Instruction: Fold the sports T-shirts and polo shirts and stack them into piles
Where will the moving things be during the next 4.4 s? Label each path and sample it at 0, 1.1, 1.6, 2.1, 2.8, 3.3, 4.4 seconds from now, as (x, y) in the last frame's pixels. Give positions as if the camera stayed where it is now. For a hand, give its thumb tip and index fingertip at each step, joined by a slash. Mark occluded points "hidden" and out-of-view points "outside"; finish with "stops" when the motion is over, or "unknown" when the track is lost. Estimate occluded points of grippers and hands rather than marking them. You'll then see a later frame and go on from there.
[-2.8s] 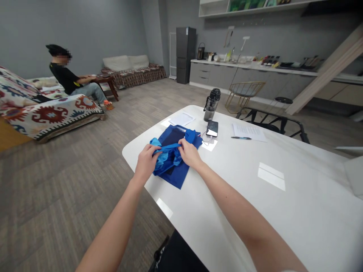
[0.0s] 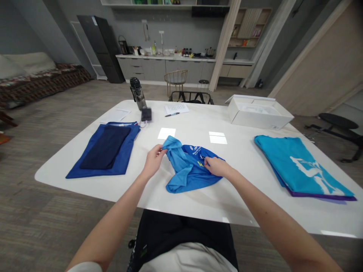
blue Yantai Marathon T-shirt: (190, 168) (189, 167) (191, 169) (186, 162) (182, 166) (181, 156) (189, 159)
left hand: (167, 150)/(167, 151) (152, 153)/(149, 154) (208, 154)/(209, 149) (179, 139)/(176, 138) (198, 148)/(198, 148) (179, 126)/(179, 130) (177, 132)/(172, 131)
right hand: (205, 166)/(205, 166) (220, 153)/(223, 151) (211, 150)/(205, 146) (196, 166)/(192, 161) (203, 144)/(200, 140) (199, 148)/(196, 146) (220, 150)/(219, 149)

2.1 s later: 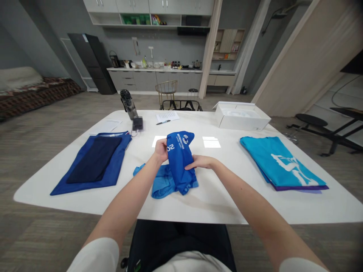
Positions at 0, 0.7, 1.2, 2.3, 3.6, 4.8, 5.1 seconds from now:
blue Yantai Marathon T-shirt: (176, 166) (172, 170) (170, 161) (179, 163) (191, 159) (182, 165) (183, 163)
left hand: (168, 145)/(166, 144) (186, 152)/(187, 152) (166, 133)/(166, 136) (166, 138)/(162, 138) (166, 115)/(161, 119) (163, 136)/(161, 132) (159, 138)/(157, 134)
right hand: (186, 170)/(182, 165) (191, 148)/(188, 145) (188, 153)/(186, 151) (208, 153)/(206, 152) (208, 114)/(212, 117) (215, 141)/(220, 144) (228, 136)/(229, 135)

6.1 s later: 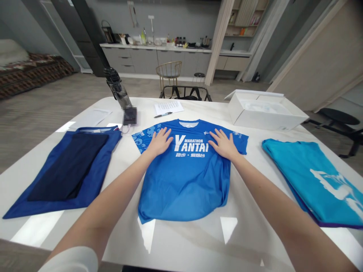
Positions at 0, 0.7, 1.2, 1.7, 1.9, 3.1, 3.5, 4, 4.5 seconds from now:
blue Yantai Marathon T-shirt: (186, 168) (190, 170) (191, 185) (193, 187) (194, 194) (198, 229) (196, 215) (195, 203) (196, 202)
left hand: (172, 137)/(170, 130) (186, 216)/(188, 202) (180, 211)/(180, 201) (159, 216)/(168, 208) (151, 216)/(162, 204) outside outside/(166, 264) (159, 249)/(160, 241) (163, 231)/(166, 212)
right hand: (209, 140)/(210, 132) (203, 215)/(201, 201) (219, 204)/(218, 198) (229, 226)/(221, 216) (253, 229)/(243, 217) outside (236, 252)/(232, 241) (231, 215)/(233, 213) (231, 208)/(234, 206)

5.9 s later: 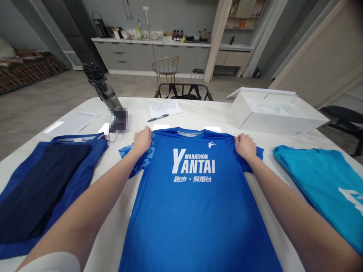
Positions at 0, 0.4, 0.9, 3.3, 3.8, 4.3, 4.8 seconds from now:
blue Yantai Marathon T-shirt: (194, 195) (193, 190) (191, 175) (180, 185) (180, 183) (178, 186) (180, 208)
left hand: (151, 132)/(150, 133) (165, 130)/(162, 131) (163, 118)/(162, 119) unknown
right hand: (236, 137)/(237, 139) (215, 133)/(217, 134) (210, 120)/(212, 121) (189, 113)/(186, 114) (200, 123)/(200, 123) (197, 121)/(198, 119) (196, 164)/(197, 165)

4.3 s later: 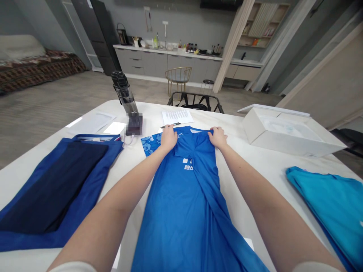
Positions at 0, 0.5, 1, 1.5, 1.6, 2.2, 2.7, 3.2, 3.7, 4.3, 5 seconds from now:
blue Yantai Marathon T-shirt: (186, 195) (188, 220) (190, 224) (193, 255) (191, 256) (190, 240) (191, 236) (186, 208) (188, 192) (189, 190) (188, 193)
left hand: (176, 133)/(177, 127) (194, 175)/(200, 174) (206, 209)/(217, 207) (215, 245)/(224, 247) (212, 256)/(220, 258) outside (199, 222)/(198, 215) (188, 140)/(184, 136) (188, 132)/(186, 131) (157, 136)/(156, 133) (171, 127)/(167, 128)
right hand: (209, 132)/(210, 130) (208, 176)/(209, 177) (235, 257)/(241, 256) outside outside outside (232, 270)/outside (212, 136)/(211, 130) (214, 129)/(215, 130) (177, 130)/(174, 128) (181, 123)/(180, 123)

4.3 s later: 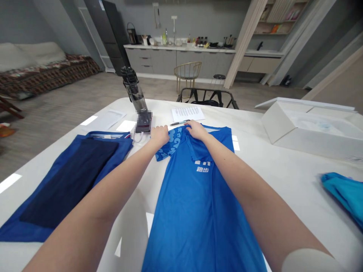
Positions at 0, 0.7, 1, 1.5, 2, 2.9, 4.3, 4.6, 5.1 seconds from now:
blue Yantai Marathon T-shirt: (201, 193) (200, 197) (207, 207) (203, 199) (205, 199) (213, 228) outside (235, 266) (232, 264)
left hand: (166, 134)/(166, 131) (182, 124)/(178, 125) (220, 121)/(219, 125) (203, 131)/(205, 129) (201, 127)/(200, 128) (206, 188)/(201, 178) outside outside outside
right hand: (188, 128)/(184, 125) (193, 120)/(191, 120) (219, 124)/(216, 129) (216, 144)/(222, 144) (230, 137)/(229, 137) (229, 164)/(227, 156) (218, 262)/(210, 251) outside outside

